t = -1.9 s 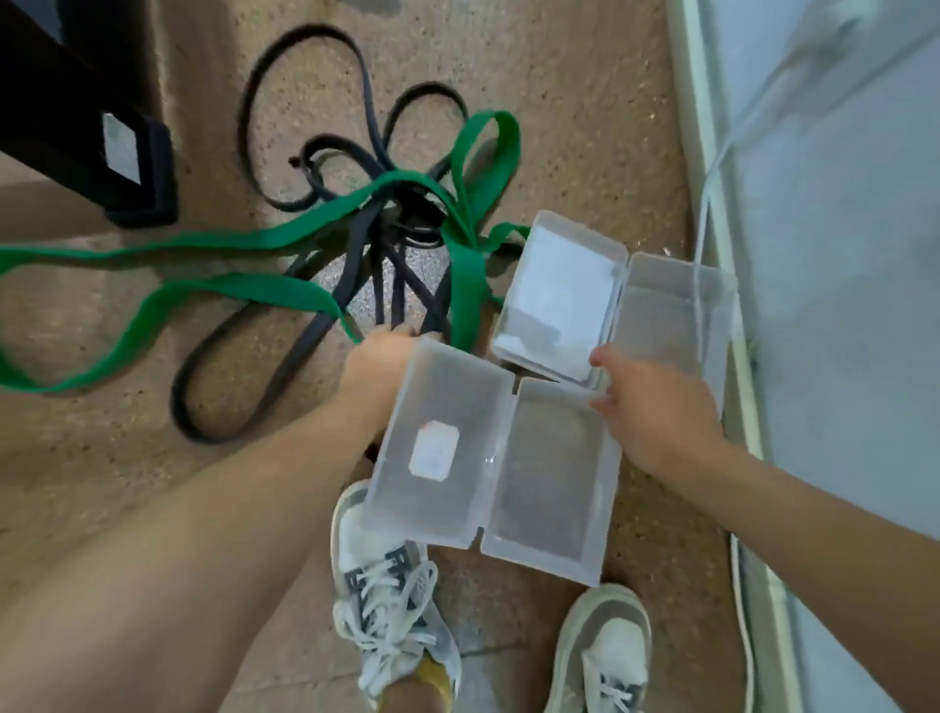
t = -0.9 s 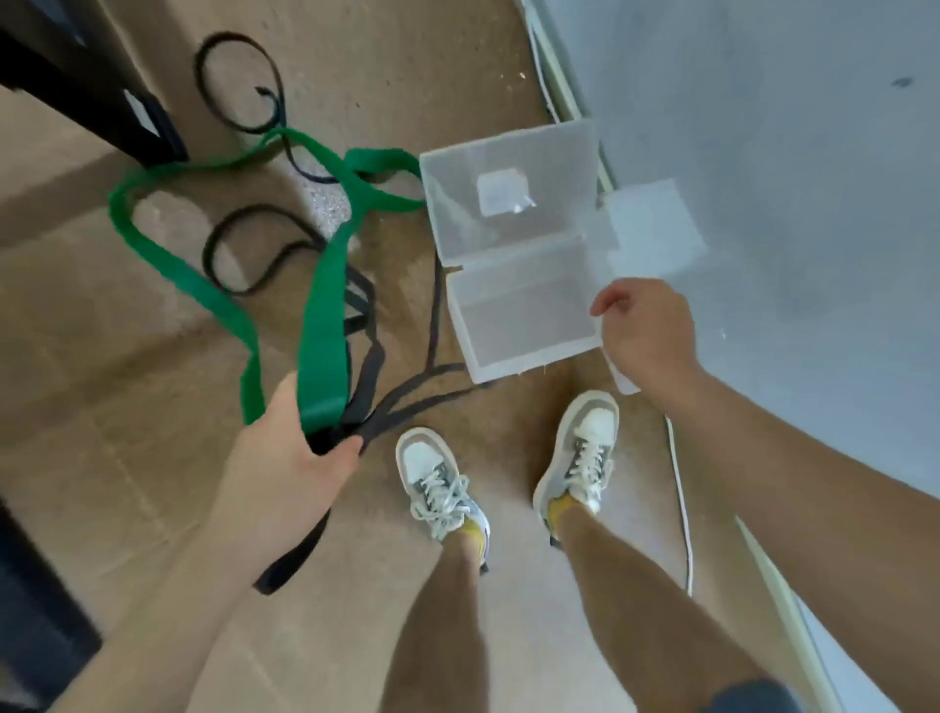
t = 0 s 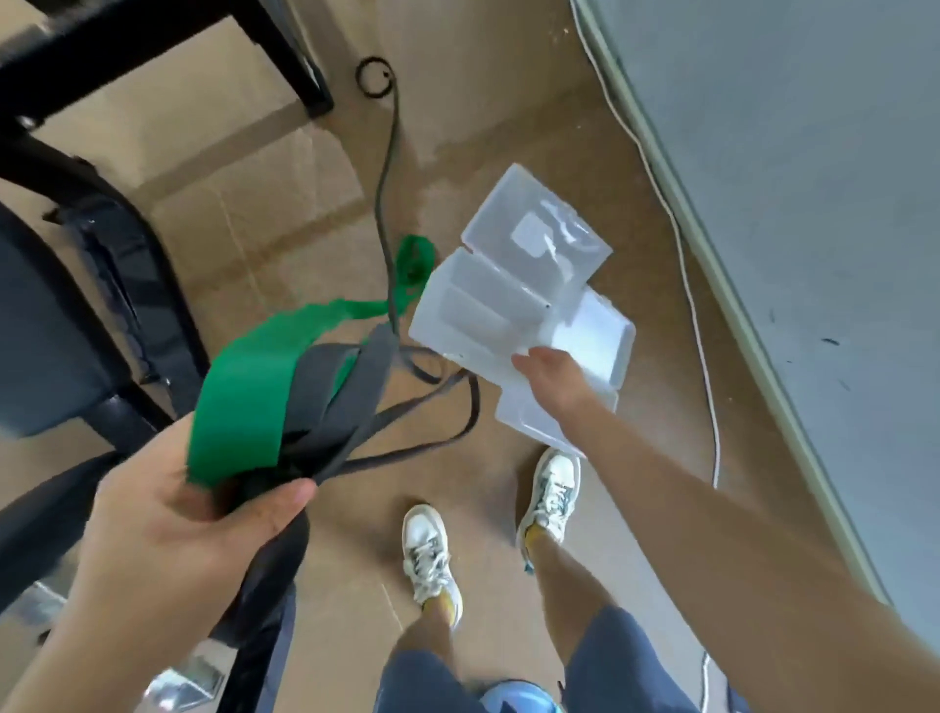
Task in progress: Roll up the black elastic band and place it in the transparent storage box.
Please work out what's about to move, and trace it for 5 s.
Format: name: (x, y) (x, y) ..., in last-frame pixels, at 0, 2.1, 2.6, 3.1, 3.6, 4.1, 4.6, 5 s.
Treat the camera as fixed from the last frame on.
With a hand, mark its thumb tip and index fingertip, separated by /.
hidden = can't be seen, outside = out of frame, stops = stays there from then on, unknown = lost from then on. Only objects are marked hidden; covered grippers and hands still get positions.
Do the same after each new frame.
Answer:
black elastic band: (345, 412) hidden outside (431, 525) (460, 510) (531, 602) (552, 597) (526, 553)
green elastic band: (286, 360) hidden hidden (326, 712) outside outside outside outside
transparent box with small stickers: (507, 287) (473, 427) stops
transparent box with white-lined lid: (576, 368) (547, 396) stops

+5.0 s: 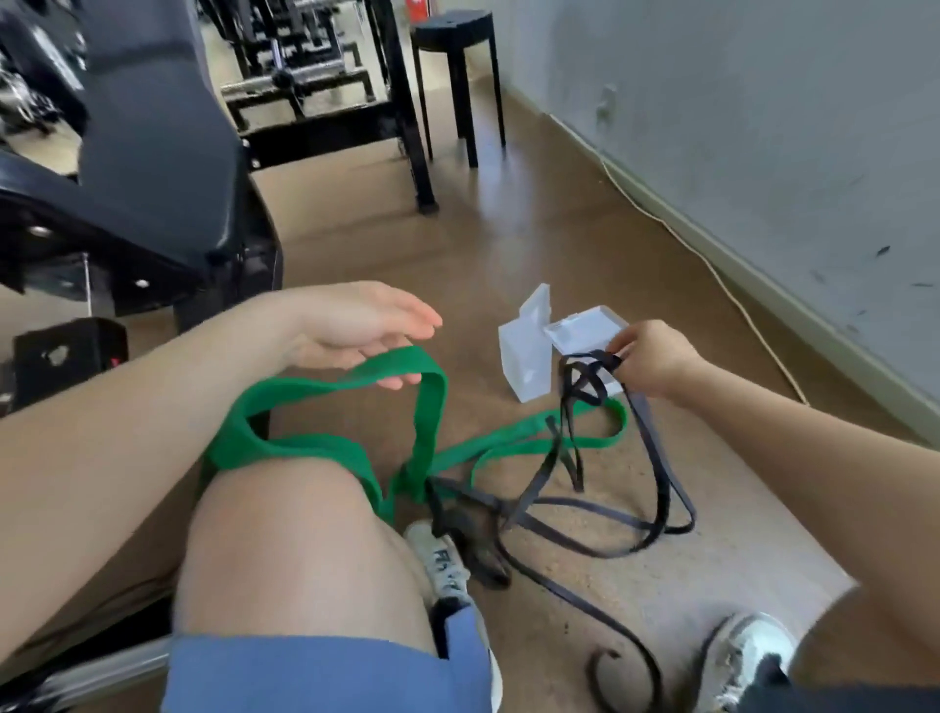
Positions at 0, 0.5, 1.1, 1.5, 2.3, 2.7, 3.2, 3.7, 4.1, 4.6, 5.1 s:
black elastic band: (587, 485) (555, 511) (555, 511) (555, 511) (555, 511) (555, 511) (559, 526) (625, 476) (883, 270) (868, 478) (796, 454)
green elastic band: (397, 426) (485, 366) (470, 230) (501, 361) (418, 405) (388, 433) (504, 452) stops
left hand: (431, 336)/(443, 333) (572, 268)/(630, 172) outside (470, 328)/(464, 236) (407, 320)/(389, 304) (380, 411)/(373, 387) (515, 554)/(511, 494) (612, 452)/(628, 433) (913, 216)/outside (756, 384)/(790, 391) (721, 496)/(739, 500)
right hand: (619, 366)/(607, 364) (602, 309)/(598, 207) (478, 359)/(486, 353) (481, 273)/(479, 270) (438, 426)/(458, 372) (480, 466)/(498, 415) (528, 545)/(559, 477) (618, 459)/(609, 435) (909, 216)/(896, 175) (880, 419)/(887, 397) (861, 582)/(883, 544)

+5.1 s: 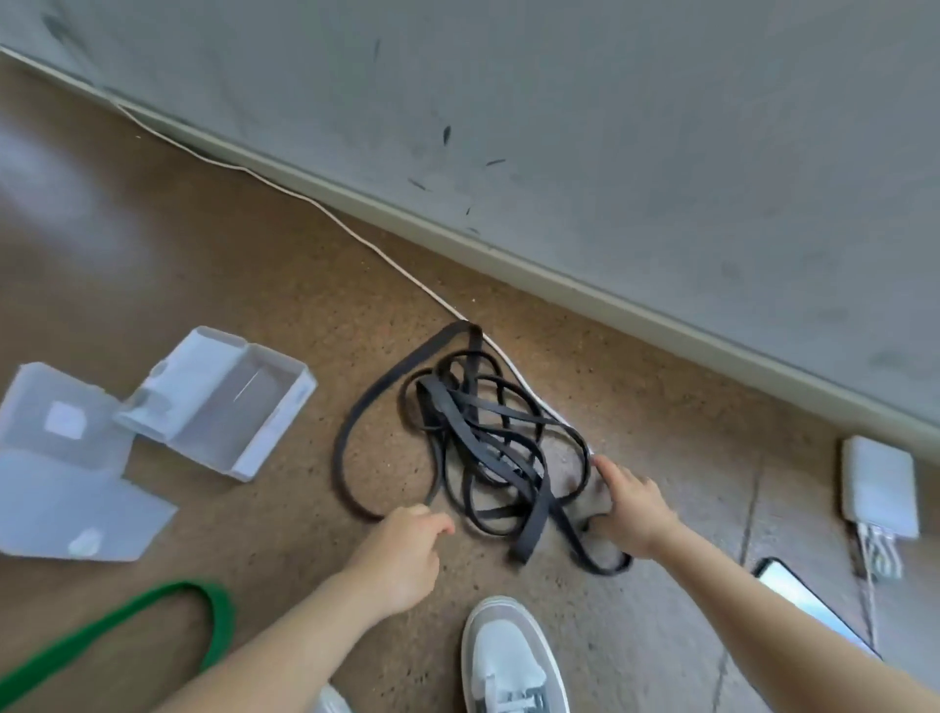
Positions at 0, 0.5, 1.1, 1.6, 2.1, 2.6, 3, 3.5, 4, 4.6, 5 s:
black elastic band: (470, 434) (470, 434) (480, 440) (479, 488) (502, 679) outside (325, 661) outside outside outside outside
left hand: (433, 541)/(456, 520) (488, 552)/(485, 500) (473, 553)/(500, 535) (516, 374)/(509, 311) unknown
right hand: (591, 520)/(588, 455) (595, 520)/(598, 508) (590, 527)/(596, 534) outside unknown

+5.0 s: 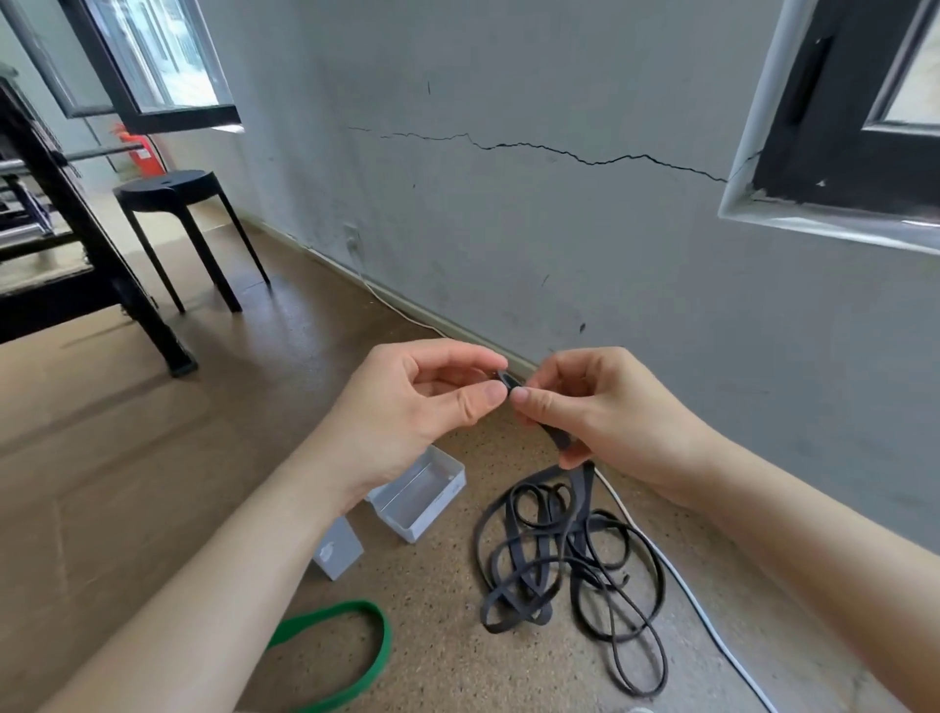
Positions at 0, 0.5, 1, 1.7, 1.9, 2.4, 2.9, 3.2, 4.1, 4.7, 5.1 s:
black elastic band: (566, 551) (558, 563) (556, 564) (553, 574) (547, 579) (544, 587) stops
left hand: (505, 395)/(510, 370) (484, 365)/(492, 352) (481, 385)/(496, 361) (513, 450)/(506, 388) (499, 481)/(523, 426) (479, 454)/(487, 424) (488, 451)/(512, 406) (472, 439)/(483, 400) (478, 443)/(483, 408) (484, 451)/(498, 411) (479, 443)/(485, 402)
right hand: (505, 391)/(519, 414) (496, 399)/(492, 413) (489, 402)/(486, 402) (490, 437)/(486, 415) (505, 453)/(509, 385) (464, 448)/(458, 466) (474, 419)/(461, 436) (469, 422)/(466, 461) (461, 427)/(460, 452) (470, 423)/(477, 449) (456, 400)/(466, 456)

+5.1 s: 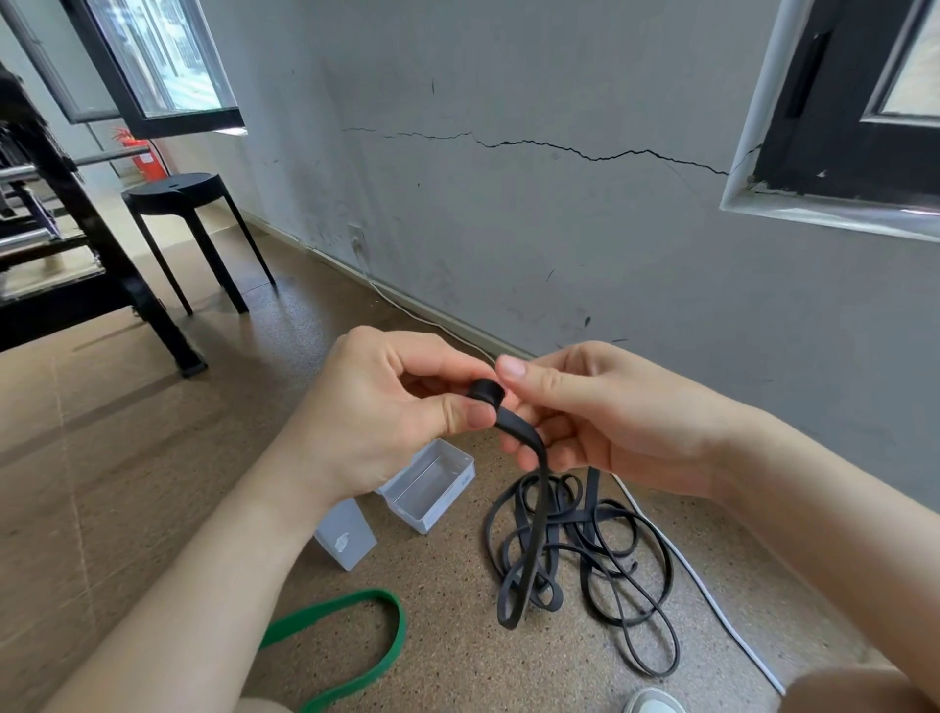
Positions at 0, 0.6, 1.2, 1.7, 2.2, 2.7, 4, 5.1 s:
left hand: (505, 416)/(509, 379) (508, 413)/(510, 384) (511, 422)/(516, 381) (508, 407)/(511, 378) (496, 403)/(503, 380) (492, 399)/(503, 371) (511, 410)/(510, 372) (484, 416)/(497, 390)
right hand: (485, 375)/(492, 429) (500, 377)/(487, 404) (497, 396)/(517, 365) (490, 379)/(490, 429) (496, 389)/(490, 421) (496, 355)/(489, 419) (496, 375)/(487, 418) (489, 387)/(496, 442)

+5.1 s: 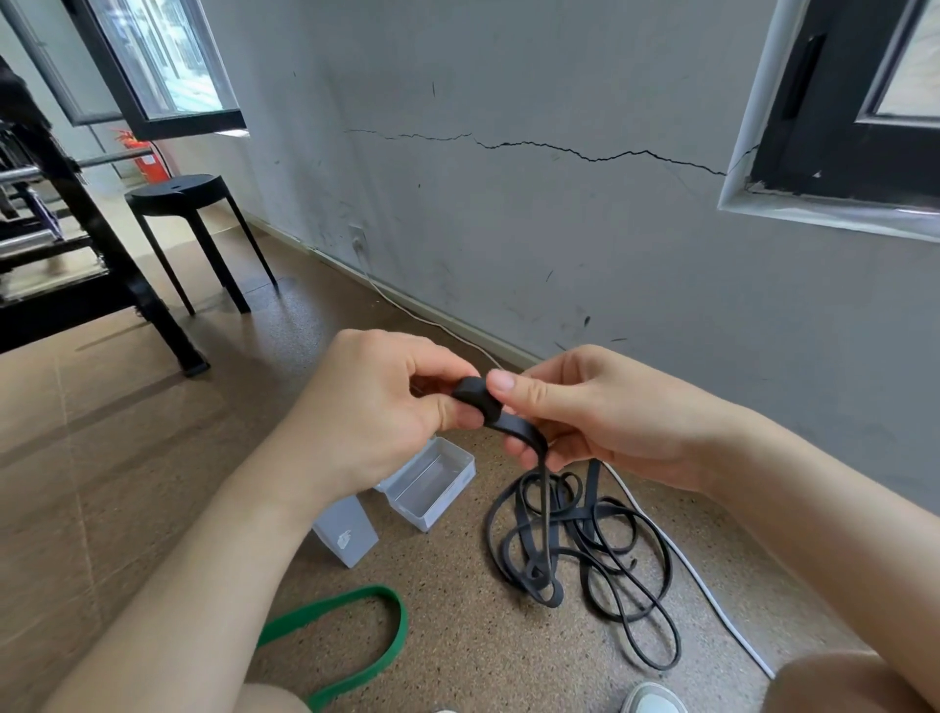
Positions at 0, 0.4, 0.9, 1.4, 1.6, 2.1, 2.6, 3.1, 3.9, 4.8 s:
left hand: (484, 409)/(496, 384) (503, 390)/(516, 369) (487, 402)/(495, 383) (489, 397)/(502, 384) (489, 392)/(498, 368) (492, 408)/(503, 390) (520, 390)/(514, 373) (488, 416)/(489, 410) (493, 395)/(504, 372) (488, 372)/(503, 370)
right hand: (488, 380)/(495, 434) (506, 366)/(486, 404) (496, 381)/(512, 378) (499, 364)/(514, 379) (507, 368)/(528, 354) (488, 370)/(487, 435) (508, 360)/(491, 414) (483, 389)/(510, 391) (513, 357)/(521, 372) (531, 341)/(535, 371)

